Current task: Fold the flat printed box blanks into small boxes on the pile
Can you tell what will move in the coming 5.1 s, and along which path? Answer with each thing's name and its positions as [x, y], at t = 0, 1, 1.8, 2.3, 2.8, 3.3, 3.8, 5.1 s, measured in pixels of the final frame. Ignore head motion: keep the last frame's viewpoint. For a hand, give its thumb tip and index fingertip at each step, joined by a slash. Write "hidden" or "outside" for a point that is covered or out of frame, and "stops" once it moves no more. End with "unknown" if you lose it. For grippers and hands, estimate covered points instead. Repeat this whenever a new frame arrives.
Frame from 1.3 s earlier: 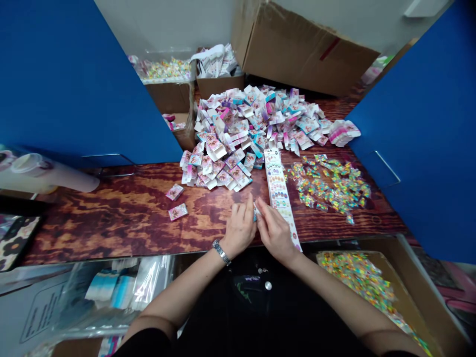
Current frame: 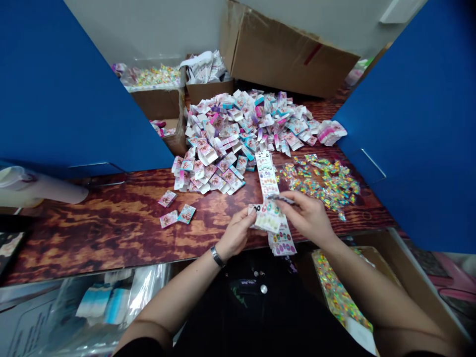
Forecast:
small pink printed box: hidden hidden hidden hidden [249, 205] [250, 219] [251, 213] [254, 214]
small sticker sheet: [267, 216] [264, 215] [313, 210] [305, 217] [274, 198] [257, 205] hidden hidden
small clear packet of colorful pieces: hidden [320, 204] [320, 206] [309, 216] hidden hidden hidden hidden
left hand: [260, 211]/[265, 212] [260, 219]/[264, 217] [241, 203]/[242, 197] [232, 189]/[240, 182] [243, 192]/[255, 200] [250, 203]/[258, 216] [256, 217]/[254, 206] [256, 223]/[254, 203]
right hand: [276, 208]/[272, 204] [266, 218]/[262, 209] [313, 208]/[312, 208] [306, 215]/[304, 214] [284, 204]/[275, 198] [268, 215]/[255, 215] [260, 209]/[262, 203] [264, 219]/[256, 216]

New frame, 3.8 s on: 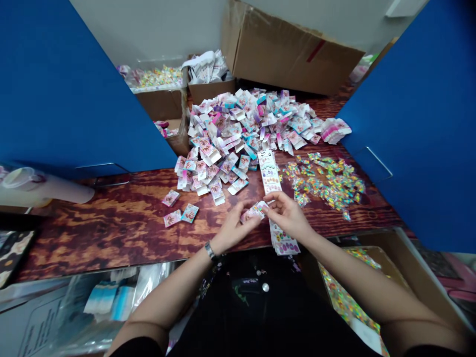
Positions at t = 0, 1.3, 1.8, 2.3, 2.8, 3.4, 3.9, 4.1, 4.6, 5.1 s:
small pink printed box: [254, 212] [257, 213] [258, 215] [260, 213] [255, 214] [254, 214] [252, 214] [245, 218] [213, 223] [182, 228]
small sticker sheet: hidden hidden hidden hidden hidden hidden hidden hidden [277, 201] [268, 206]
left hand: [260, 216]/[257, 205] [259, 222]/[257, 202] [260, 222]/[259, 206] [255, 223]/[260, 213] [248, 221]/[255, 203] [249, 219]/[251, 199] [250, 220]/[247, 199] [243, 221]/[241, 200] [208, 216]/[200, 200] [268, 208]/[278, 215]
right hand: [264, 208]/[265, 202] [267, 218]/[259, 215] [268, 218]/[258, 214] [259, 217]/[257, 205] [260, 216]/[255, 208] [260, 216]/[253, 207] [257, 225]/[253, 205] [251, 226]/[245, 205] [278, 204]/[272, 183] [278, 227]/[269, 224]

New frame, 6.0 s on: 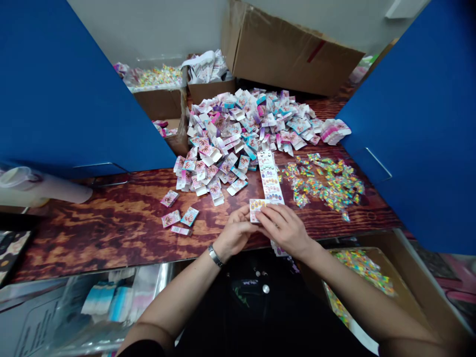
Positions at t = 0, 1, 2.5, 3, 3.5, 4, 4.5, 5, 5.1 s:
small pink and white printed box: [216, 194] [216, 194] [226, 197] [253, 211] [253, 216] [255, 212] stops
small sticker sheet: [260, 209] [298, 212] [299, 219] [263, 210] hidden hidden hidden hidden hidden
small clear packet of colorful pieces: [300, 201] [306, 206] [302, 219] hidden hidden hidden hidden hidden hidden
left hand: [265, 226]/[265, 209] [260, 217]/[257, 214] [223, 204]/[226, 192] [255, 221]/[253, 203] [257, 224]/[256, 208] [254, 222]/[254, 204] stops
right hand: [264, 227]/[254, 218] [301, 212]/[300, 211] [302, 218]/[300, 217] [271, 212]/[264, 211] [265, 223]/[258, 226] [263, 212]/[260, 211] [259, 210]/[264, 206] [266, 217]/[258, 210] [266, 216]/[257, 211]

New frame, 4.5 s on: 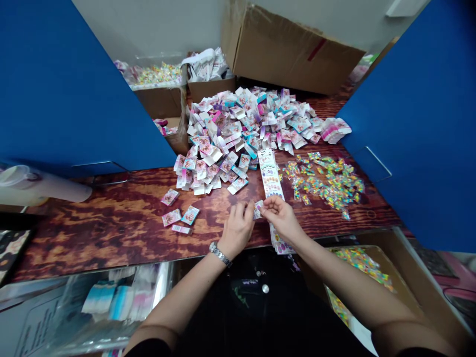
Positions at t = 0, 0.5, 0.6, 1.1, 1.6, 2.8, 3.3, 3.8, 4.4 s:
small pink and white printed box: [257, 209] [255, 207] [255, 208] [257, 209] [254, 210] [250, 209] [251, 211] [248, 213] hidden
left hand: [251, 218]/[254, 202] [250, 217]/[253, 198] [253, 218]/[254, 199] [254, 218]/[256, 206] [249, 217]/[255, 203] [248, 215]/[244, 195] [252, 217]/[247, 196] [249, 219]/[240, 197] [193, 219]/[177, 200]
right hand: [260, 208]/[264, 205] [266, 215]/[258, 208] [266, 214]/[258, 210] [262, 212]/[257, 203] [258, 212]/[255, 207] [258, 217]/[257, 197] [260, 219]/[257, 199] [253, 224]/[255, 200] [254, 226]/[257, 201]

